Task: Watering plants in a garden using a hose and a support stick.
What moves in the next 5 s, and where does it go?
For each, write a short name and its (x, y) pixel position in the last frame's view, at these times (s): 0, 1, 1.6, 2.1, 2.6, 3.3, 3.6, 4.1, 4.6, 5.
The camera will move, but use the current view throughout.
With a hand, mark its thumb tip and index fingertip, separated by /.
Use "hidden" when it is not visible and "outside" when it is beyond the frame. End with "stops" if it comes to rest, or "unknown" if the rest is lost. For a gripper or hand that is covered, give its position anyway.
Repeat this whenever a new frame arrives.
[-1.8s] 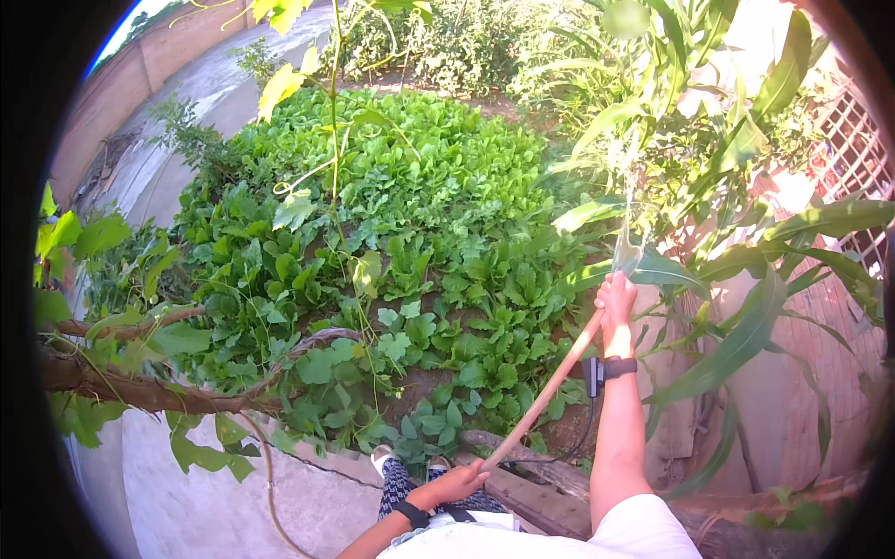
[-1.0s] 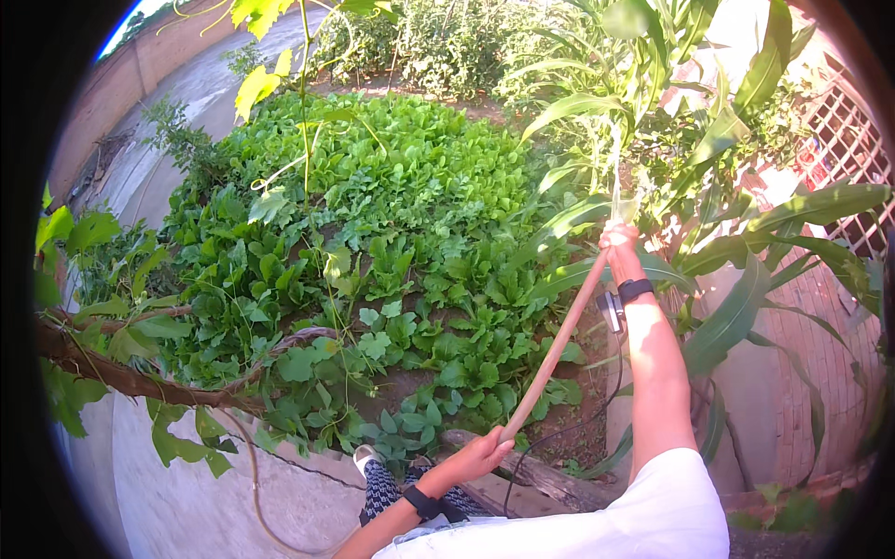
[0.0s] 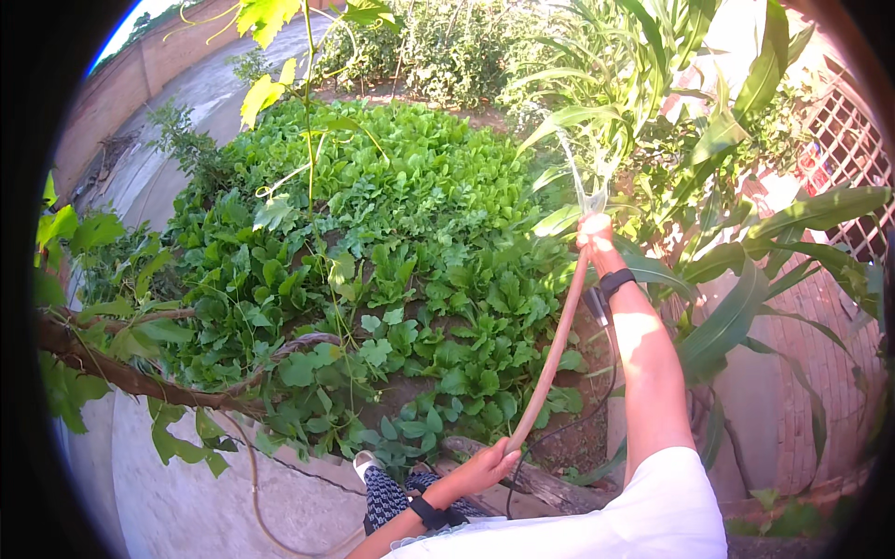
tan garden hose: (557, 349) (551, 328) (578, 325) (585, 322) (586, 313) (585, 310) (587, 300) stops
left hand: (519, 452)/(512, 453) (521, 412)/(519, 410) (520, 444)/(513, 446) (540, 440)/(531, 445) (537, 433)/(529, 437) (540, 420)/(533, 427) (548, 409)/(540, 415) stops
right hand: (585, 214)/(585, 214) (613, 197)/(615, 204) (639, 181)/(640, 187) (643, 182)/(644, 187) (650, 175)/(652, 181) (645, 185)/(648, 185) (646, 171)/(648, 173) (647, 177)/(650, 179) stops

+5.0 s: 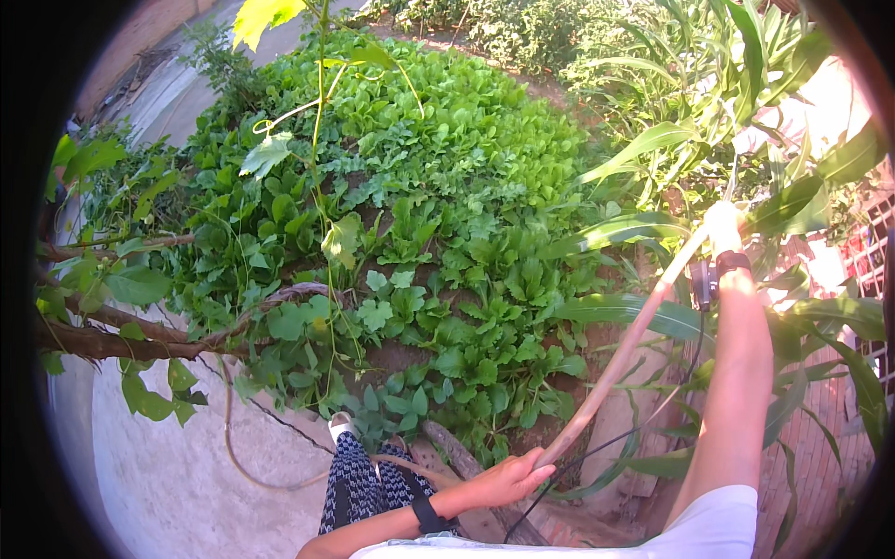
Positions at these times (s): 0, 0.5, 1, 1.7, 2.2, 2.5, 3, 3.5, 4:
left hand: (552, 466)/(542, 465) (515, 487)/(505, 481) (521, 495)/(516, 486) (520, 498)/(512, 488) (521, 499)/(514, 490) (520, 500)/(514, 491) (522, 500)/(517, 491) stops

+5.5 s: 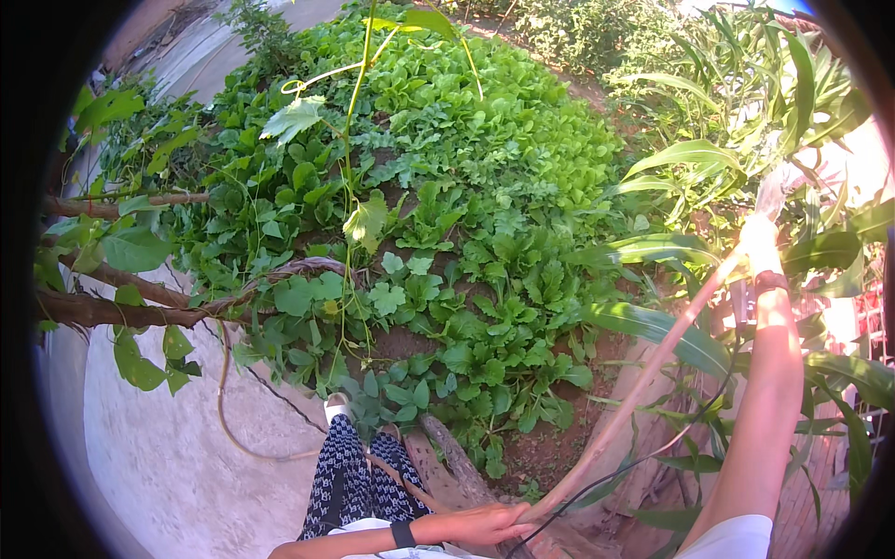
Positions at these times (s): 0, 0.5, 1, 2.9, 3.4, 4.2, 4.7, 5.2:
right hand: (750, 232)/(752, 231) (752, 225)/(756, 224) (736, 214)/(739, 209) unknown

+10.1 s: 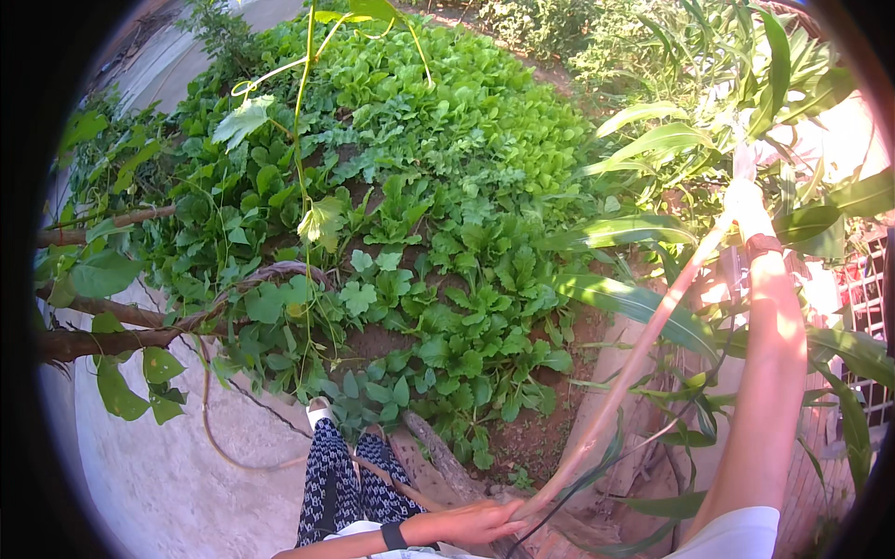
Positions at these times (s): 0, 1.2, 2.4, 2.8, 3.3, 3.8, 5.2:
tan garden hose: (633, 363) (642, 347) (641, 361) stops
right hand: (725, 183)/(729, 184) (730, 177)/(734, 178) (740, 190)/(742, 194) (741, 195)/(743, 196) (746, 207)/(749, 206) (749, 213)/(752, 212) (741, 214)/(744, 213)

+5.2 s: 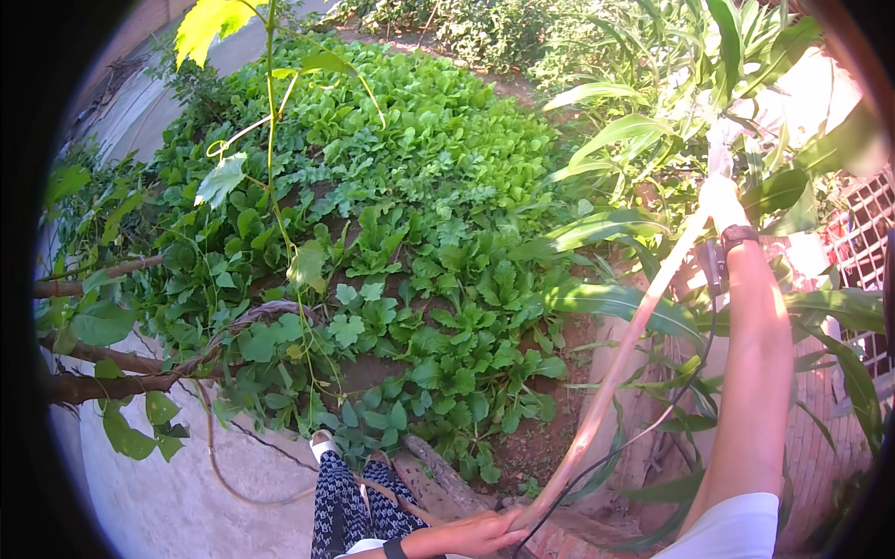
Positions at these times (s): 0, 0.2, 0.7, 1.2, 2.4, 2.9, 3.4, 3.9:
tan garden hose: (621, 359) (620, 361) (616, 362) (624, 369) (618, 371) stops

